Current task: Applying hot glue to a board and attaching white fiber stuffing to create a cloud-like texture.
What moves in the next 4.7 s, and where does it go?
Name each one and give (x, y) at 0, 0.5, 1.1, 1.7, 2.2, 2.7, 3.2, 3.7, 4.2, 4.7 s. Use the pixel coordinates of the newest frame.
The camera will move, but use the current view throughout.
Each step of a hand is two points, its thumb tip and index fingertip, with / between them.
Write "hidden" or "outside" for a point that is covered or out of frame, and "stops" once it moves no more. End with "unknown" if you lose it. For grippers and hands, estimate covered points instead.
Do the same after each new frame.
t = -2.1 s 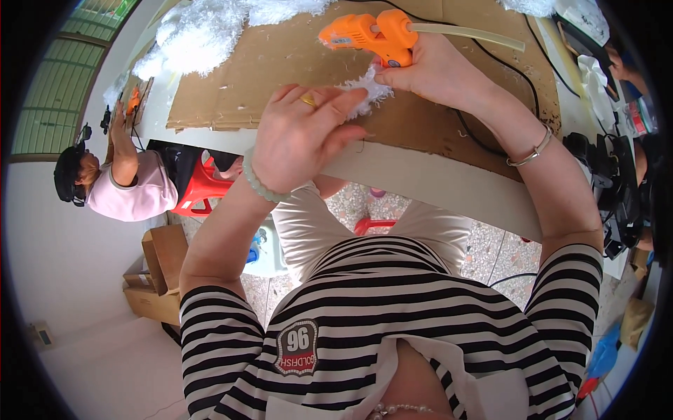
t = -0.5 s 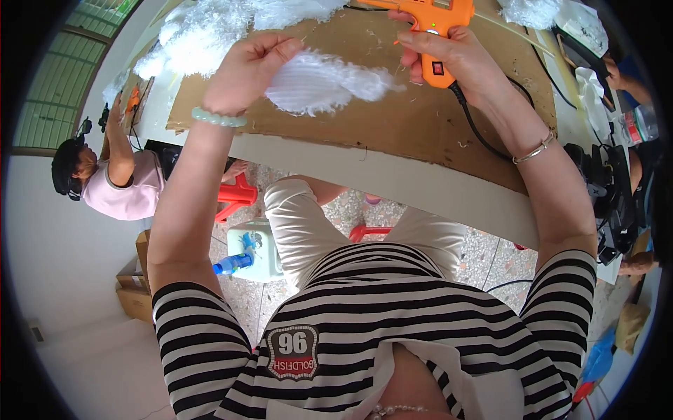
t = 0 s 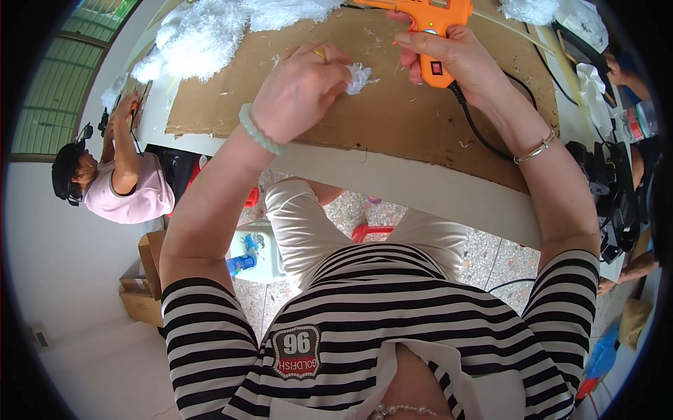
orange hot glue gun: (431, 21) (434, 13) (460, 4) (444, 15) (434, 8) (431, 9) outside outside outside outside
white fluffy fabric cutout: (352, 79) (323, 71) (365, 73) (357, 79) (352, 82) (348, 88) (348, 90) (337, 84) stops
left hand: (337, 82)/(344, 72) (320, 22)/(311, 20) (369, 84)/(373, 72) (340, 102)/(341, 94) (305, 62)/(295, 58) (303, 85)/(293, 75) (320, 96)/(322, 85) (289, 64)/(301, 54) (295, 82)/(316, 63) outside
right hand: (402, 34)/(392, 24) (408, 28)/(397, 18) (426, 3)/outside (412, 19)/(406, 10) (415, 26)/(400, 16) (413, 31)/(398, 21) outside outside outside outside

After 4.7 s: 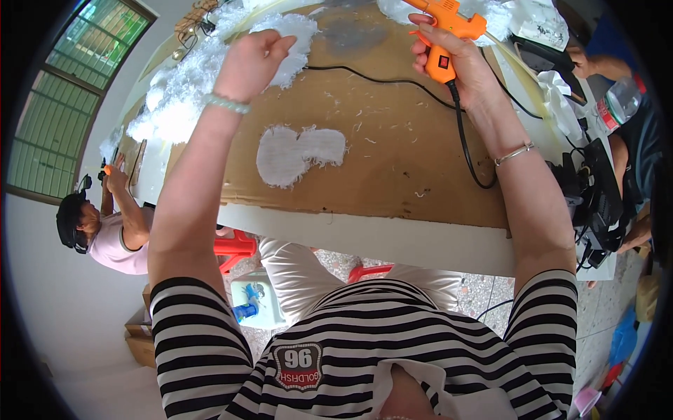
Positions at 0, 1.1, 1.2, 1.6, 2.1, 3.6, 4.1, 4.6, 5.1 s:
orange hot glue gun: (444, 25) (435, 32) (432, 32) (432, 30) (432, 28) (435, 31) (436, 45) (433, 55) (431, 52)
small clear plastic sheet: hidden (350, 39) (352, 36) (331, 42) (345, 47) (316, 39) (305, 72) (294, 108) (284, 147)
left hand: (286, 46)/(282, 47) (336, 46)/(346, 38) (333, 43)/(345, 31) (310, 34)/(314, 28) (330, 61)/(330, 59) (320, 26)/(307, 32) (227, 52)/(217, 77) (298, 107)/(293, 109) (295, 160)/(290, 133)
right hand: (426, 25)/(411, 20) (413, 40)/(404, 36) (410, 40)/(402, 36) unknown

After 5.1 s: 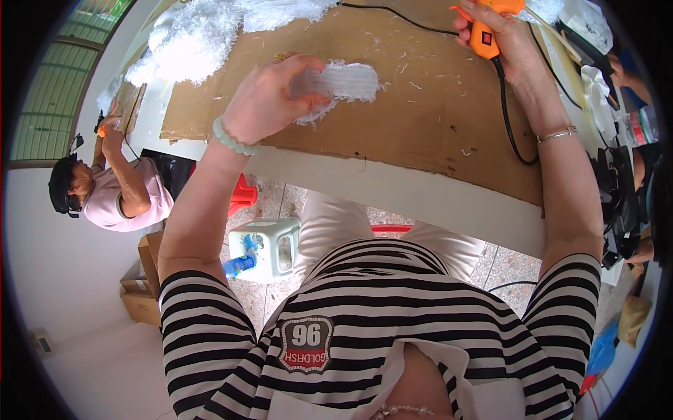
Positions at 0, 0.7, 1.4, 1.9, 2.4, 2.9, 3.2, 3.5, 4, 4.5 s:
small clear plastic sheet: (309, 83) (286, 73) (285, 65) (311, 80) (314, 88) (314, 85) (312, 84) (314, 89) hidden hidden
left hand: (320, 99)/(318, 69) (282, 40)/(290, 34) (284, 39)/(291, 35) (316, 64)/(324, 61) (316, 74)/(325, 71) (316, 68)/(325, 66) (315, 65)/(321, 62) (319, 69)/(323, 65) (270, 68)/(267, 58) (324, 136)/(317, 111)
right hand: outside (460, 2)/outside (464, 8)/outside (456, 4)/outside (456, 5)/outside (454, 5)/outside (455, 5)/outside (457, 7)/outside (458, 9)/outside (457, 10)/(442, 0)

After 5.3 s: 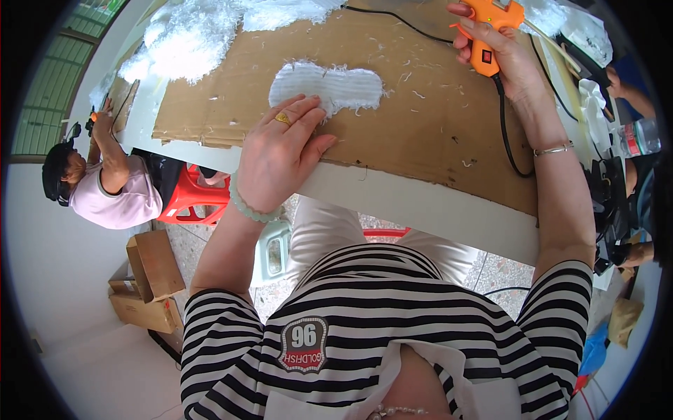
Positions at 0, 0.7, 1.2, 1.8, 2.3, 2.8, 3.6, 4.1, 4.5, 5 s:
orange hot glue gun: (489, 21) (453, 18) (388, 41) (362, 39) (367, 45) (367, 47) (382, 47) (384, 48) (378, 37) (370, 45)
right hand: (464, 20)/(455, 10) (437, 41)/(420, 32) (380, 65)/(377, 68) (355, 69)/(356, 63) (364, 76)/(367, 67) (366, 81)/(370, 71) (383, 80)/(384, 60) (381, 77)/(394, 67) (378, 71)/(388, 63) (369, 76)/(382, 60)

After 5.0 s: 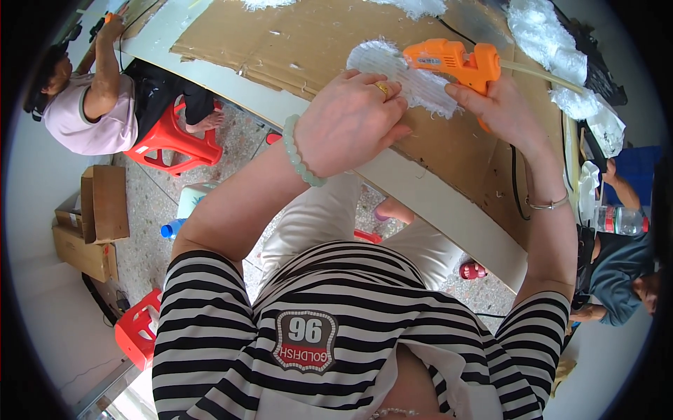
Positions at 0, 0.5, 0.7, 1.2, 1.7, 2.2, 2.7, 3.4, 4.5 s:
orange hot glue gun: (461, 64) (447, 55) (453, 58) (470, 64) (484, 74) (477, 78) (495, 93) (480, 84) (513, 104)
right hand: (450, 89)/(460, 81) (440, 77)/(445, 69) (446, 83)/(453, 75) (463, 92)/(471, 88) (480, 104)/(479, 90) (473, 112)/(470, 90) (489, 123)/(490, 99) (473, 115)/(471, 94) (509, 130)/(508, 119)

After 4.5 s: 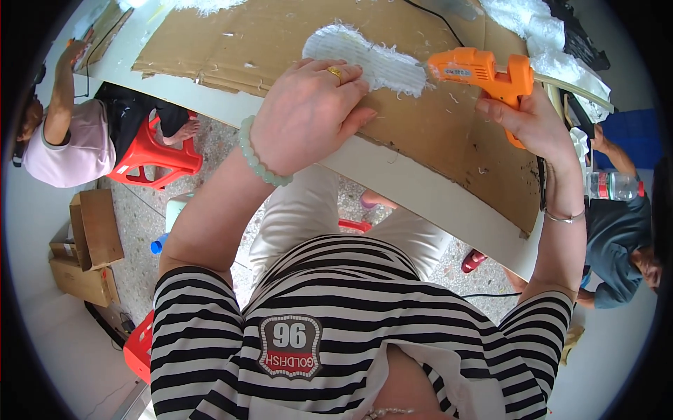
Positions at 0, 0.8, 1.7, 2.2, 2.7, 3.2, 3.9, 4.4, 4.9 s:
orange hot glue gun: (488, 75) (479, 73) (444, 51) (480, 45) (509, 60) (509, 62) (514, 70) (468, 38) (453, 34)
left hand: (364, 111)/(359, 88) (365, 111)/(358, 90) (364, 111)/(358, 90) (364, 110)/(361, 90) (353, 80)/(355, 67) (383, 38)/(383, 35) (377, 61)/(389, 64) (358, 62)/(384, 60) (341, 28)/(367, 31)
right hand: (486, 102)/(484, 90) (473, 104)/(477, 88) (440, 79)/(441, 62) (461, 63)/(458, 68) (506, 52)/(481, 52) (504, 53)/(486, 53) (512, 52)/(498, 49) (454, 23)/(435, 20) (437, 25)/(419, 21)

